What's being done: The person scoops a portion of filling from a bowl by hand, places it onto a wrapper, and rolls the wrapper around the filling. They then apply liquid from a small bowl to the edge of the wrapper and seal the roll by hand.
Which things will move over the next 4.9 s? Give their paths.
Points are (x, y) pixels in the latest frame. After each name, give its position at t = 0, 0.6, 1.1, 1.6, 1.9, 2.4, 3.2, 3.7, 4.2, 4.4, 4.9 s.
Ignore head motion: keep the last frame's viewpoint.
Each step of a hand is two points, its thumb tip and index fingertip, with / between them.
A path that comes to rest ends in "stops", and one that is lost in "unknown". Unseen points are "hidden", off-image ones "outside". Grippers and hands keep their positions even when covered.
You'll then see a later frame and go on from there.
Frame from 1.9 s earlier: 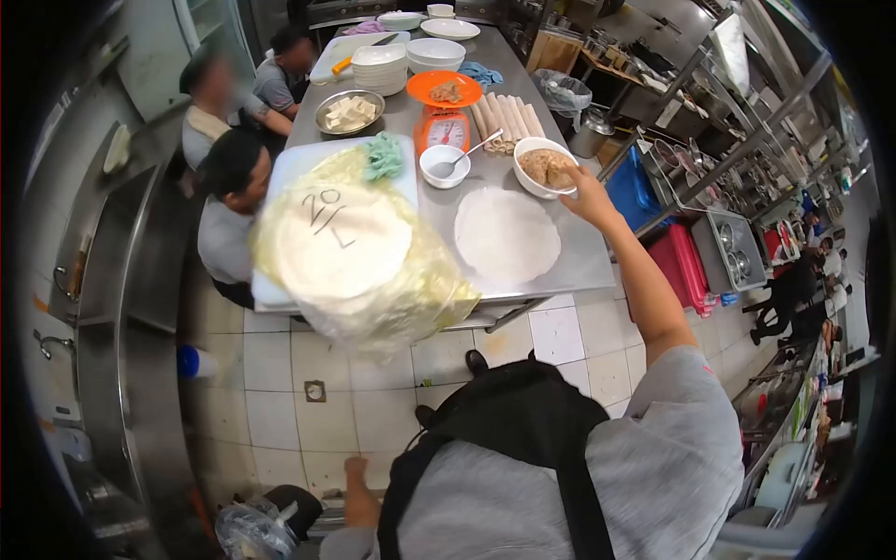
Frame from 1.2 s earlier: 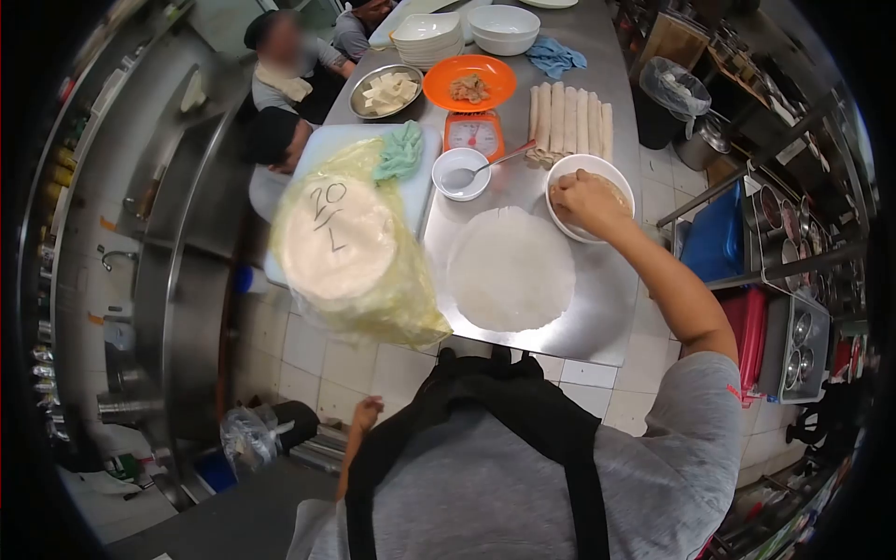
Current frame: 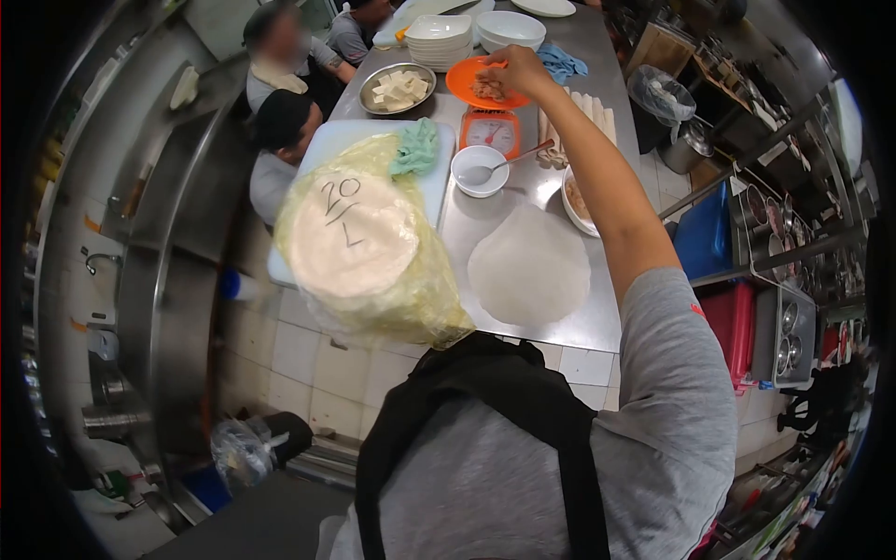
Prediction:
right hand: (487, 75)/(488, 61) (513, 71)/(514, 62) (592, 193)/(590, 188) (567, 91)/(562, 90) (496, 67)/(499, 60) (505, 64)/(504, 56) (503, 80)/(507, 66) (476, 83)/(479, 76) (498, 96)/(490, 86) (495, 95)/(491, 86) (493, 71)/(489, 66)

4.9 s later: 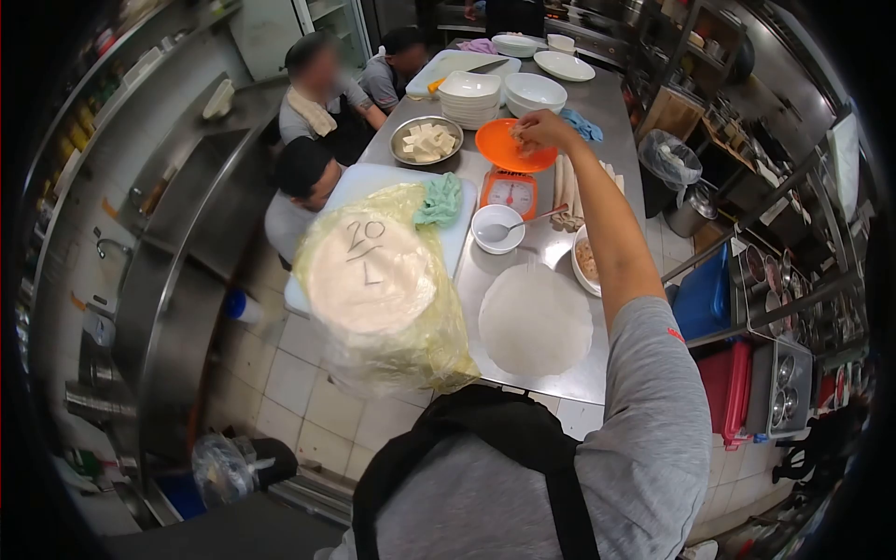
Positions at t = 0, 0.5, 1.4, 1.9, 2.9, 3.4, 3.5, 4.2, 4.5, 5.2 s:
portion of meat filling: (522, 137) (508, 149) (510, 148) (557, 123) (565, 316) (530, 339) (527, 335) (515, 333) (511, 333) (524, 335)
right hand: (519, 135)/(515, 130) (502, 152)/(510, 147) (502, 139)/(518, 140) (560, 106)/(550, 109) (559, 323)/(569, 296) (533, 355)/(534, 332) (533, 346)/(536, 323) (519, 342)/(529, 323) (520, 337)/(523, 329) (536, 350)/(542, 334)

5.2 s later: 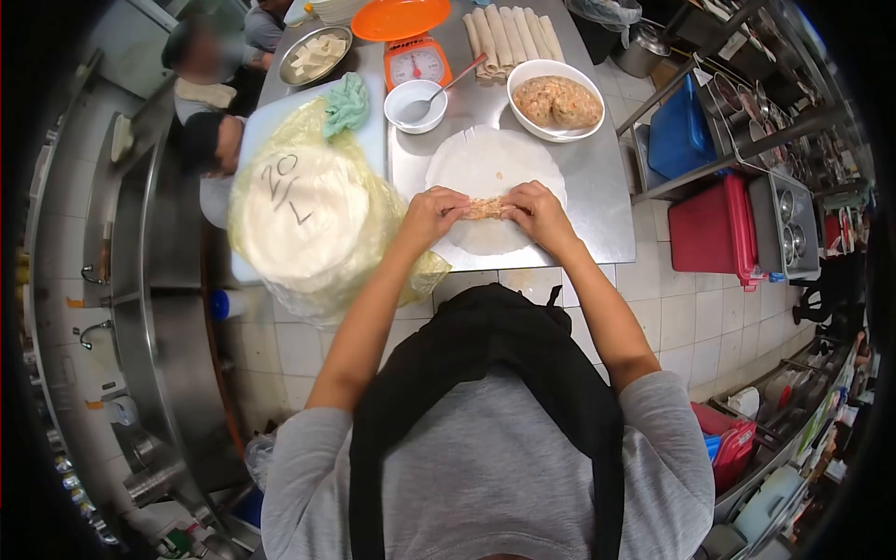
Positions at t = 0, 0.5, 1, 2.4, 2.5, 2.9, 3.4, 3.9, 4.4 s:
portion of meat filling: (484, 209) (473, 209) (466, 210) (510, 209) (511, 209) (507, 209) (515, 209) (486, 210) (487, 211)
left hand: (466, 223)/(469, 190) (448, 231)/(440, 202) (465, 223)/(463, 185) (521, 213)/(526, 197) (523, 217)/(526, 206) (526, 216)/(530, 187) (501, 206)/(502, 183) (463, 224)/(465, 185) (462, 220)/(464, 203)
right hand: (504, 221)/(505, 201) (472, 216)/(475, 202) (477, 204)/(475, 201) (534, 216)/(532, 197) (537, 215)/(535, 199) (540, 221)/(538, 203) (540, 218)/(541, 200) (479, 220)/(481, 206) (469, 215)/(471, 207)

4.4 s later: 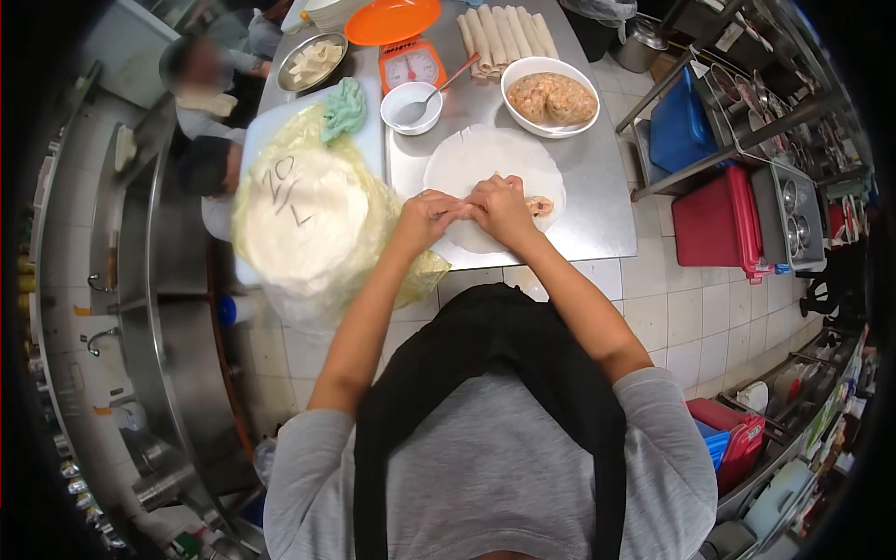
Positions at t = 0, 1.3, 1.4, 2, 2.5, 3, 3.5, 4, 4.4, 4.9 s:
portion of meat filling: (484, 209) (511, 207) (505, 208) (499, 205) (487, 211) (498, 206) (489, 208) (504, 221) (492, 203) (484, 213)
left hand: (460, 219)/(462, 201) (516, 213)/(520, 185) (519, 213)/(525, 186) (472, 220)/(466, 173) (459, 225)/(457, 186) (459, 203)/(456, 180) (491, 254)/(508, 238) (482, 259)/(490, 253) (472, 192)/(477, 187) (471, 204)/(476, 198)
right hand: (467, 214)/(468, 205) (530, 215)/(528, 197) (536, 213)/(534, 195) (533, 222)/(534, 199) (476, 217)/(477, 204) (520, 170)/(521, 172) (535, 210)/(539, 198) (537, 244)/(529, 238) (487, 216)/(486, 200) (481, 230)/(487, 205)

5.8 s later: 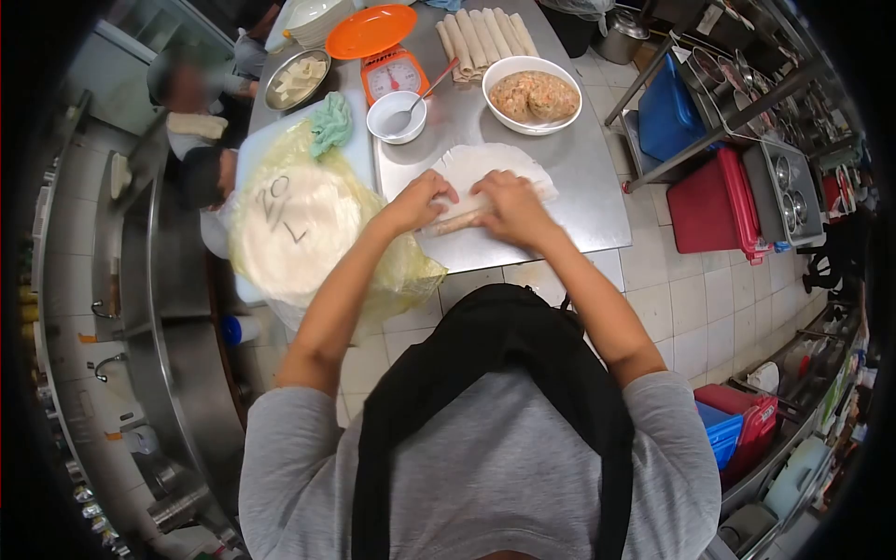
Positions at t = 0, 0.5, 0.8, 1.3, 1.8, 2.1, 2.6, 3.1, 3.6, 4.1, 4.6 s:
portion of meat filling: (473, 218) (488, 213) (491, 212) (487, 213) (482, 214) (479, 215) (477, 216) (477, 217) (487, 219) (486, 213) (490, 203)
left hand: (444, 216)/(455, 204) (479, 207)/(483, 200) (497, 194)/(500, 187) (514, 201)/(499, 195) (508, 191)/(495, 186) (456, 195)/(457, 189) (450, 215)/(455, 207) (445, 215)/(452, 208) (469, 254)/(464, 218) (448, 217)/(450, 204) (469, 219)/(479, 202)
right hand: (479, 221)/(477, 196) (517, 213)/(509, 201) (529, 204)/(518, 190) (521, 208)/(518, 203) (527, 214)/(521, 203) (523, 200)/(511, 183) (471, 230)/(466, 218) (463, 236)/(455, 214) (521, 224)/(515, 207) (525, 204)/(519, 196) (511, 206)/(502, 196)

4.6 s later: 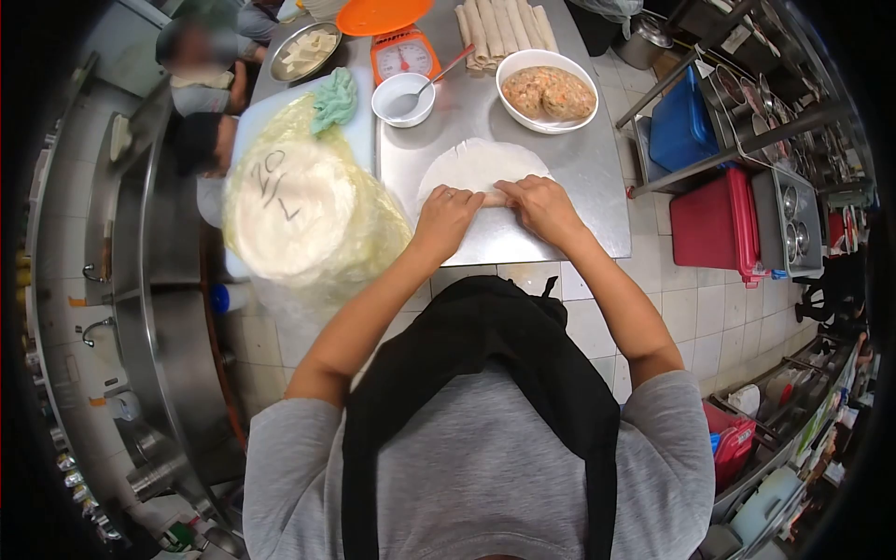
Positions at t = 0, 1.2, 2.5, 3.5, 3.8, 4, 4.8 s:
round white wrapper: (486, 176) (460, 179) hidden (457, 179) (463, 180) stops
left hand: (467, 214)/(479, 197) (463, 233)/(448, 199) unknown
right hand: (512, 204)/(504, 194) (392, 129)/(407, 118) (398, 124)/(407, 110) (394, 124)/(404, 112) (439, 157)/(444, 161) (468, 160)/(478, 144) (432, 126)/(431, 132)

